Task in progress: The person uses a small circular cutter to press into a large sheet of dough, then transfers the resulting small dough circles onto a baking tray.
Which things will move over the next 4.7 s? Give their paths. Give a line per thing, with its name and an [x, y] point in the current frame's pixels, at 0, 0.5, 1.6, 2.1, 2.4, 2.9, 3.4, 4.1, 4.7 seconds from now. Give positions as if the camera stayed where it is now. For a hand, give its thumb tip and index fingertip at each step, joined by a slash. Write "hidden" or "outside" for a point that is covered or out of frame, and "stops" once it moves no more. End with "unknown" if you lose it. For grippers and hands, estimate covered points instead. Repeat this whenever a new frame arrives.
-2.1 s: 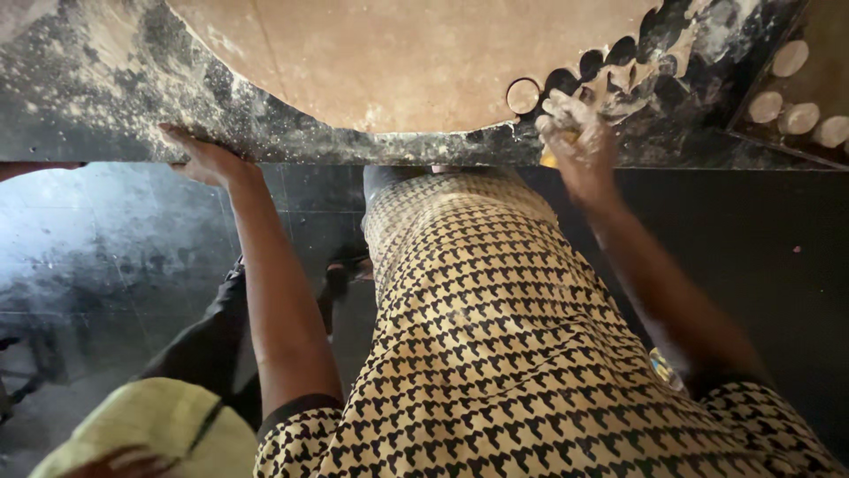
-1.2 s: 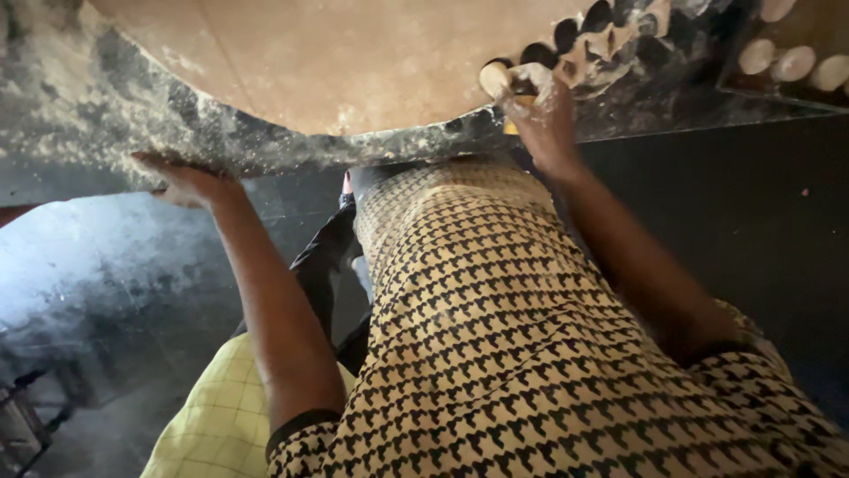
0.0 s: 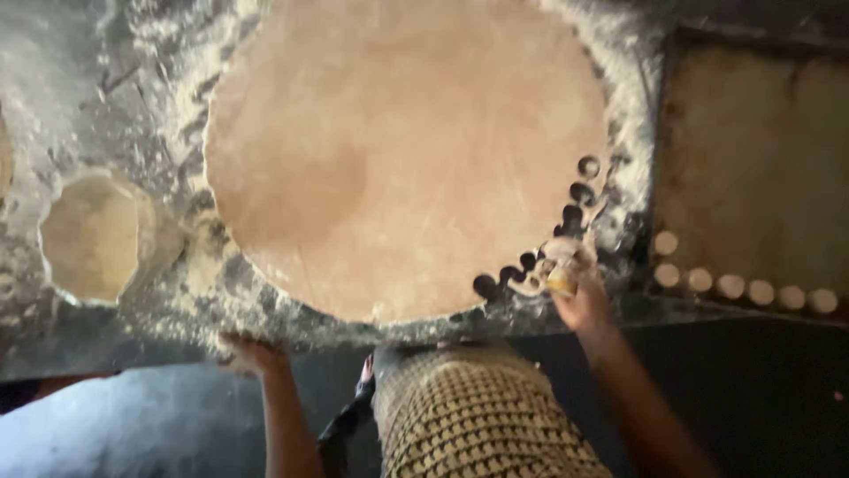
small cylindrical dough cutter: [561, 281] [579, 281] hidden hidden hidden hidden [598, 246] [519, 322] [517, 292]
small dough circle: [560, 250] [580, 246] [706, 255] [703, 254] [702, 259] [704, 256] stops
left hand: [222, 332]/[218, 348] [219, 324]/[213, 349] [206, 331]/[222, 318] [204, 327]/[220, 325] [204, 327]/[215, 340] [213, 331]/[210, 353] [227, 341]/[221, 363] [219, 337]/[215, 360] [235, 340]/[225, 363]
right hand: [572, 268]/[564, 247] [591, 258]/[586, 239] [704, 252]/[705, 239] [690, 263]/[705, 239] [680, 263]/[698, 235] [672, 258]/[681, 233] [611, 224]/[590, 222] [521, 335]/[526, 307] [513, 302]/[520, 272]

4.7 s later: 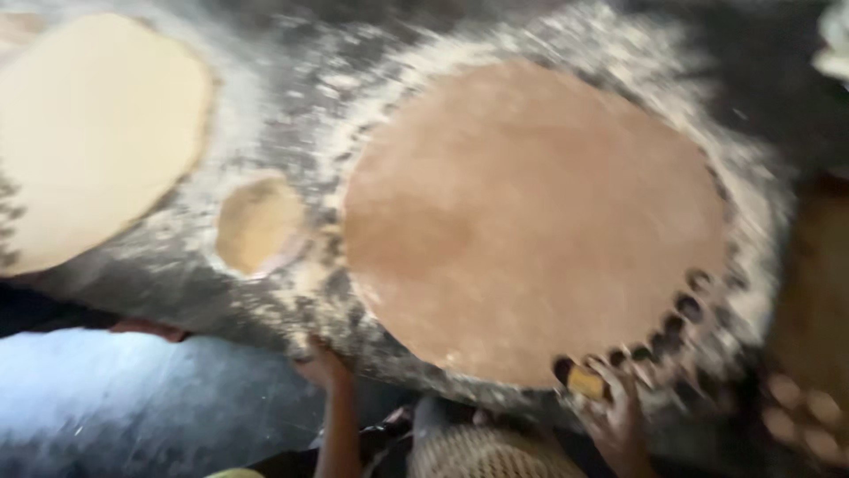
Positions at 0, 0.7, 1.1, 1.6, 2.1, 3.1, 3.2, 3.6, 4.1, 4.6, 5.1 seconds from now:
small cylindrical dough cutter: [586, 384] [368, 222] [267, 207] [272, 219] [244, 186] [381, 315] [423, 286] [583, 308] [675, 355] [635, 341] [598, 337]
left hand: [310, 333]/[291, 351] [307, 313]/[284, 333] [307, 313]/[285, 333] [308, 314]/[286, 334] [308, 319]/[286, 340] [309, 332]/[284, 355] [309, 337]/[286, 359] [311, 345]/[290, 363] [309, 346]/[288, 364] [313, 347]/[289, 370] [311, 353]/[289, 373]
right hand: [580, 393]/[595, 365] [374, 236]/[376, 205] [279, 221]/[270, 203] [271, 227]/[277, 210] [255, 176]/[257, 173] [396, 322]/[392, 295] [445, 291]/[434, 282] [603, 314]/[585, 294] [717, 374]/[690, 346] [660, 362]/[653, 339] [624, 358]/[618, 321]

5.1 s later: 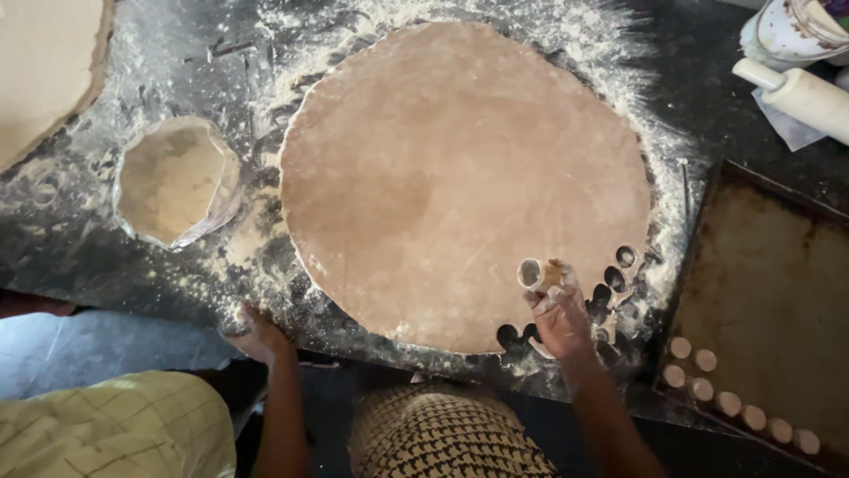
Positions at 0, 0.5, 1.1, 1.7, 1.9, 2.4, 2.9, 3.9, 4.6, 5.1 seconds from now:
small cylindrical dough cutter: [537, 275] [522, 278] [512, 278] [505, 274] [504, 273] [503, 278] [534, 278] [650, 317] [616, 287] [498, 322]
right hand: [560, 292]/[555, 261] [546, 294]/[540, 262] [532, 297]/[530, 265] [518, 294]/[521, 262] [518, 293]/[521, 261] [518, 298]/[520, 268] [561, 285]/[544, 262] [635, 322]/[664, 309] [606, 293]/[631, 280] [508, 344]/[507, 314]

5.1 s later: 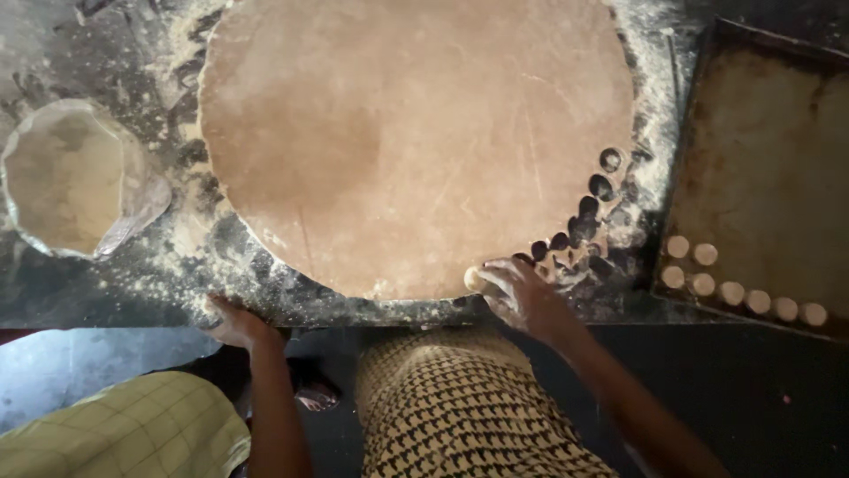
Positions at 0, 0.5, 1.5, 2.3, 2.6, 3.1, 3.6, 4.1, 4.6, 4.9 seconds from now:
small cylindrical dough cutter: [480, 280] [485, 271] [486, 278] [483, 280] [500, 279] [542, 293] [508, 285] hidden hidden hidden
left hand: [214, 296]/[201, 318] [231, 278]/[216, 300] [230, 288]/[216, 301] [231, 291]/[223, 305] [234, 289]/[220, 303] [233, 282]/[215, 303] [227, 268]/[209, 291] [221, 266]/[215, 282] [224, 269]/[213, 284] [233, 281]/[219, 296]
right hand: [493, 301]/[488, 270] [488, 291]/[480, 262] [487, 300]/[482, 262] [486, 299]/[485, 274] [498, 291]/[501, 268] [516, 290]/[525, 274] [495, 294]/[505, 283] [552, 279]/[564, 256] [494, 292]/[479, 269] [492, 286]/[477, 270]

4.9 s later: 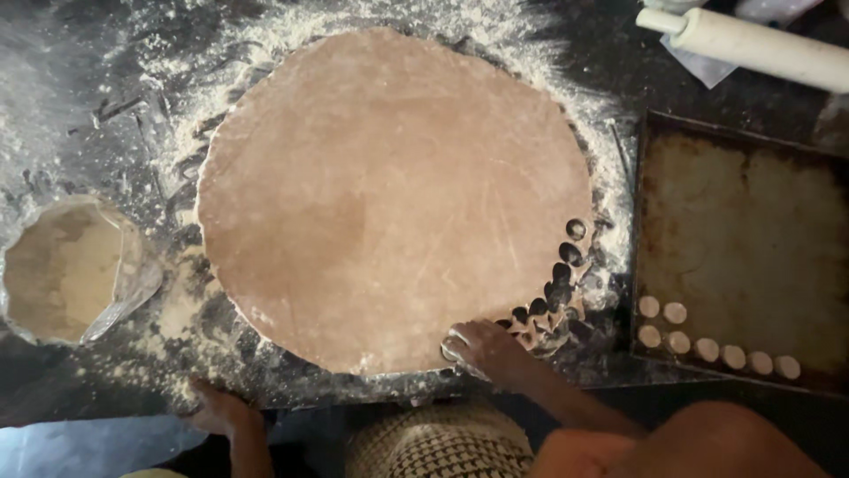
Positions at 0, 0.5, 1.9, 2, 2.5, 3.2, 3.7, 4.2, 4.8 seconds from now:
small cylindrical dough cutter: hidden hidden hidden hidden hidden [436, 352] [418, 361] [443, 356] [588, 316]
small dough circle: [451, 349] [445, 354] [684, 322] stops
left hand: [193, 377]/[176, 395] [182, 395]/[171, 416] [163, 375]/[146, 403] [159, 379]/[143, 399] [177, 373]/[156, 398] [183, 383]/[164, 416] [183, 384]/[166, 413] [184, 385]/[168, 417] [185, 373]/[168, 389]
right hand: [464, 359]/[448, 344] [458, 363]/[448, 344] [675, 340]/[702, 326] [677, 339]/[701, 321] [664, 334]/[677, 311] [442, 370]/[433, 338] [427, 384]/[410, 356] [438, 371]/[446, 342] [615, 332]/[606, 311]

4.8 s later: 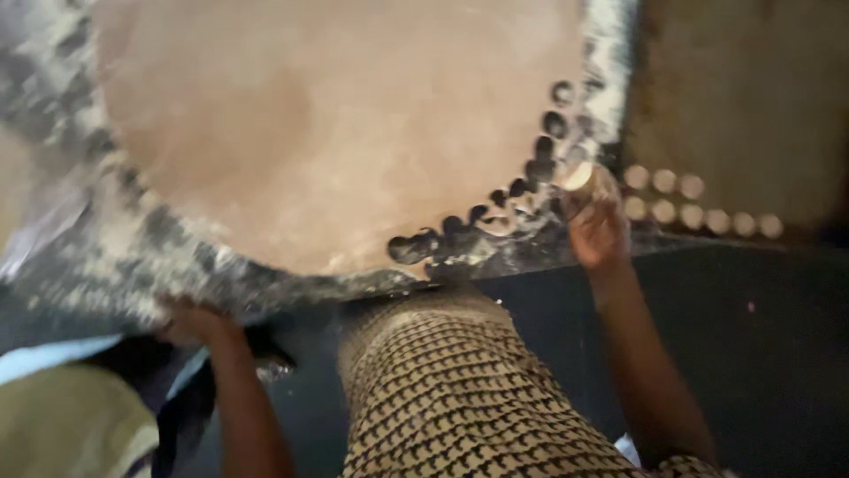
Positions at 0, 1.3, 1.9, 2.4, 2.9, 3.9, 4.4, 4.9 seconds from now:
small cylindrical dough cutter: [580, 185] [754, 197] [539, 143] [427, 203] [424, 197] [411, 178] [425, 240] [400, 256]
small dough circle: [577, 177] [733, 185] stops
left hand: [165, 292]/[156, 309] [155, 290]/[149, 304] [185, 294]/[186, 307] [190, 299]/[180, 321] [192, 304]/[183, 327] [193, 299]/[185, 329] [203, 295]/[188, 320] [202, 298]/[189, 319]
right hand: [609, 198]/[601, 177] [739, 197]/[771, 188] [584, 154]/[565, 166] [451, 191]/[425, 176] [445, 183]/[419, 167] [417, 194]/[407, 165] [433, 257]/[413, 223] [413, 278]/[391, 248]

